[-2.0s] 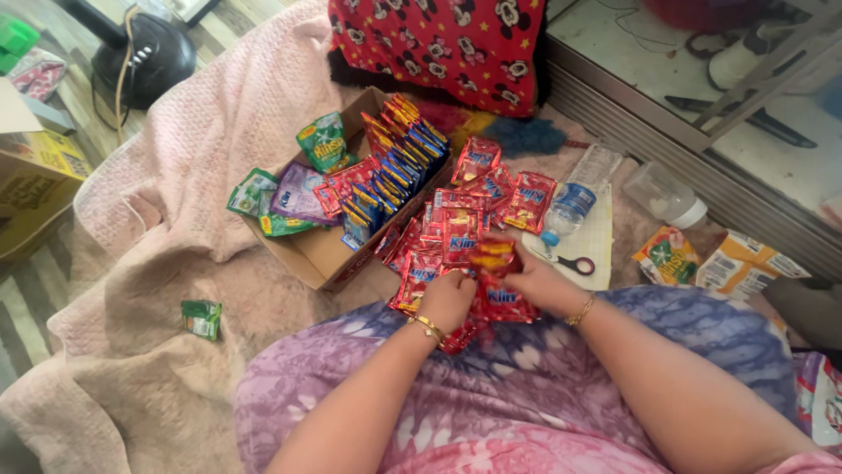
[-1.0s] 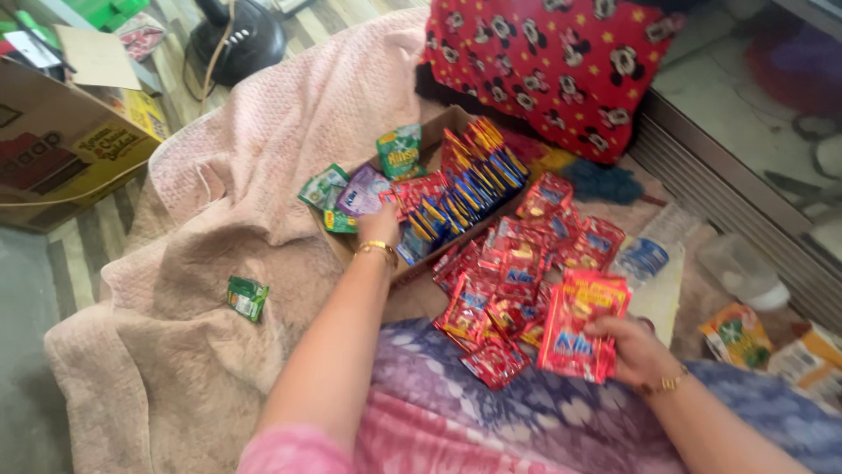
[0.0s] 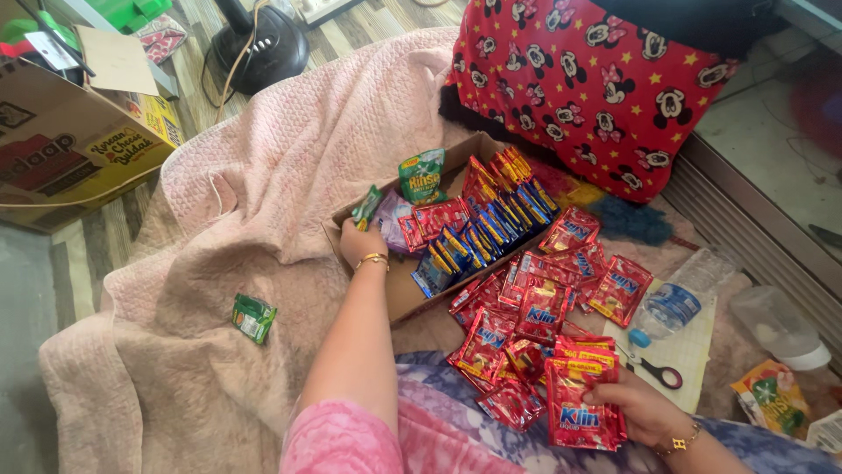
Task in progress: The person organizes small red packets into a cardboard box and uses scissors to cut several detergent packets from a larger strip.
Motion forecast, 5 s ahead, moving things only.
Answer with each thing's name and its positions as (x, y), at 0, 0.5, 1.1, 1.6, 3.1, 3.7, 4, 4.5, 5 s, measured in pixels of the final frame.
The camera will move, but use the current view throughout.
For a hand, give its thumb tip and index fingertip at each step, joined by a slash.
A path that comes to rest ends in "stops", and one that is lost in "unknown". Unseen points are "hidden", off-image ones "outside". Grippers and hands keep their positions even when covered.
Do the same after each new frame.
stack of red Klin sachets: (583, 395) (583, 399) (573, 405) (581, 401) (420, 230) (440, 170) (457, 165) (429, 168) (454, 208)
bunch of green and purple sachets: (379, 212) (270, 233) (320, 276) stops
green Rinso sachet: (422, 175) (422, 175) (423, 173) (324, 195) (291, 303) stops
left hand: (374, 220)/(357, 219) (261, 235)/(254, 242) (418, 189)/(400, 162) (295, 206)/(290, 199) (431, 193)/(454, 199) (422, 222)/(416, 244) (433, 236)/(411, 236) (426, 195)/(457, 199) (451, 211)/(450, 204)
right hand: (589, 397)/(569, 374) (588, 401)/(565, 369) (578, 412)/(554, 375) (590, 404)/(560, 374) (429, 230)/(422, 206) (466, 157)/(467, 143) (484, 152)/(484, 138) (454, 163)/(452, 144) (459, 205)/(454, 180)

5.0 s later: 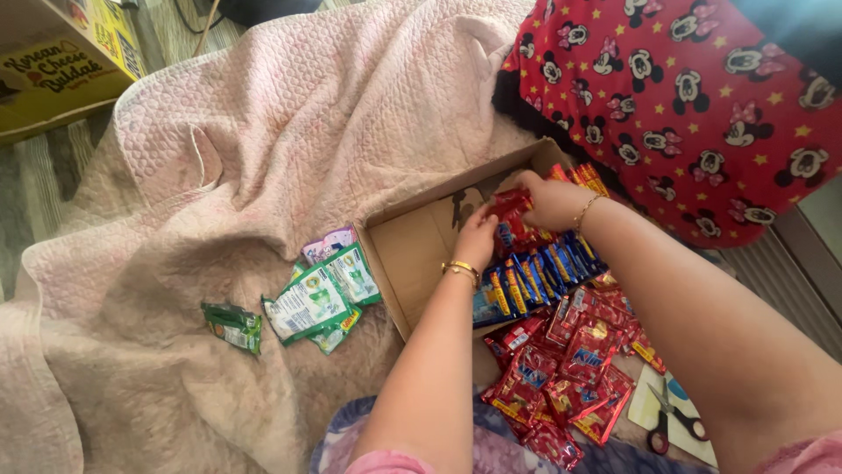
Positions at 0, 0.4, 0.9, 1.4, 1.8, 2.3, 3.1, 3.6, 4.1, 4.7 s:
stack of red Klin sachets: hidden hidden hidden hidden hidden hidden (645, 375) (619, 408) (621, 394) (611, 409)
left hand: (494, 216)/(489, 206) (506, 232)/(494, 210) (500, 237)/(477, 213) (491, 229)/(481, 213) (497, 214)/(490, 200) (605, 338)/(588, 302) (585, 362)/(565, 358) (608, 374)/(598, 355) (518, 343)/(500, 325) (555, 389)/(545, 351)
right hand: (523, 219)/(518, 187) (509, 158)/(527, 167) (482, 182)/(511, 185) (531, 163)/(564, 183) (617, 160)/(596, 161) (653, 404)/(635, 399) (651, 386)/(648, 368) (632, 415)/(625, 399) (639, 404)/(626, 382) (634, 424)/(618, 404)

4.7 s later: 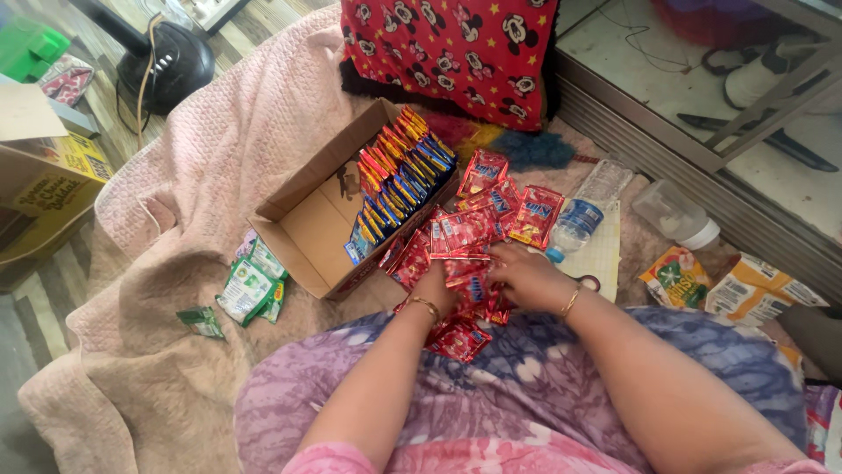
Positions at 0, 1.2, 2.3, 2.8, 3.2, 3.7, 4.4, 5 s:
stack of red Klin sachets: (484, 287) (502, 262) (522, 242) (519, 250) (512, 257) (535, 236) (512, 254) (502, 271)
left hand: (459, 293)/(446, 268) (465, 249)/(490, 245) (465, 354)/(451, 337) (439, 252)/(453, 247) (433, 320)/(459, 300) (445, 280)/(440, 276) (465, 220)/(480, 225) (496, 264)/(487, 259)
right hand: (507, 292)/(488, 281) (516, 234)/(507, 220) (542, 212)/(519, 209) (530, 222)/(510, 216) (532, 222)/(514, 223) (551, 216)/(526, 209) (510, 242)/(503, 223) (499, 262)/(507, 253)

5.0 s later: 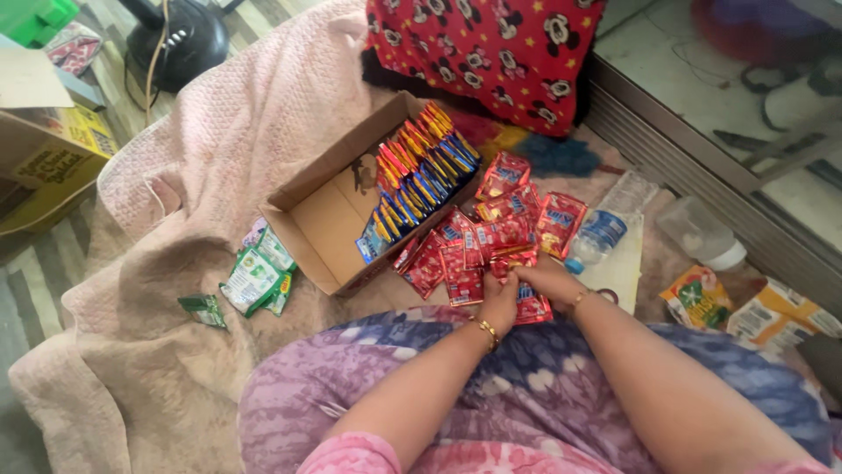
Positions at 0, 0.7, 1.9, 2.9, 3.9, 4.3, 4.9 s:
stack of red Klin sachets: (518, 279) (342, 172) (369, 190) stops
stack of red Klin sachets: hidden hidden (481, 252) (489, 253) (512, 274) (527, 262) (530, 264)
left hand: (513, 272)/(503, 267) (320, 181)/(323, 159) (341, 188)/(355, 187) (464, 232)/(463, 210) (487, 280)/(484, 265) (485, 265)/(476, 256) (472, 252)/(469, 239)
right hand: (516, 270)/(523, 261) (348, 193)/(368, 166) (499, 249)/(503, 240) (505, 267)/(493, 237) (528, 270)/(527, 261) (532, 255)/(512, 258) (540, 242)/(506, 251)

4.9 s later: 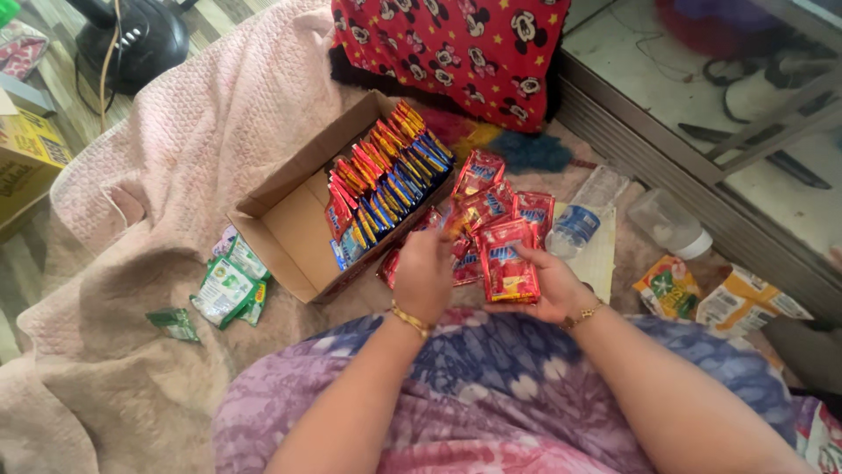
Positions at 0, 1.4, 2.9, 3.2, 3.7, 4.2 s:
stack of red Klin sachets: (508, 263) (504, 277) (493, 277) (480, 284) (483, 268) (475, 285)
left hand: (451, 254)/(447, 241) (426, 231)/(434, 224) (476, 277)/(457, 254) (458, 265)/(440, 237) (341, 239)/(315, 197) (351, 227)/(335, 205)
right hand: (518, 243)/(485, 251) (507, 263)/(482, 267) (497, 278)/(481, 270) (476, 301)/(456, 290) (481, 281)/(460, 270) (471, 298)/(451, 278)

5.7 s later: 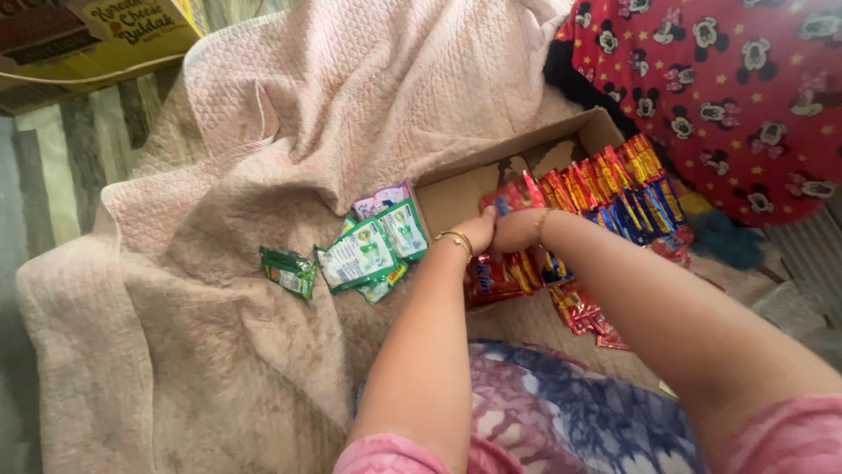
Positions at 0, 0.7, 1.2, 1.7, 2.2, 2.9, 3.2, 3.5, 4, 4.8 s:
stack of red Klin sachets: (507, 230) (506, 223) (506, 220) (493, 226) (491, 240) (515, 246) stops
red Klin sachet: (593, 294) (593, 294) (593, 294) (593, 294) (593, 294) (618, 306) (608, 313) (581, 320) (576, 325) (624, 317)
red Klin sachet: hidden (612, 317) (612, 317) (612, 317) (612, 317) (612, 317) (634, 329) (627, 329) (696, 327) (709, 327)
left hand: (492, 208)/(487, 230) (521, 211)/(506, 233) (512, 210)/(511, 235) (485, 209)/(475, 233) (488, 196)/(475, 198) (638, 329)/(645, 287) (649, 349)/(613, 291) (643, 331)/(582, 301) (615, 296)/(606, 277) (636, 295)/(633, 278)
right hand: (499, 262)/(501, 256) (674, 364)/(668, 357) (664, 372)/(661, 361) (666, 381)/(664, 362) (661, 381)/(661, 364) (636, 366)/(635, 337) (645, 358)/(641, 344) (651, 341)/(652, 338) (720, 349)/(720, 348) (735, 331)/(715, 315)

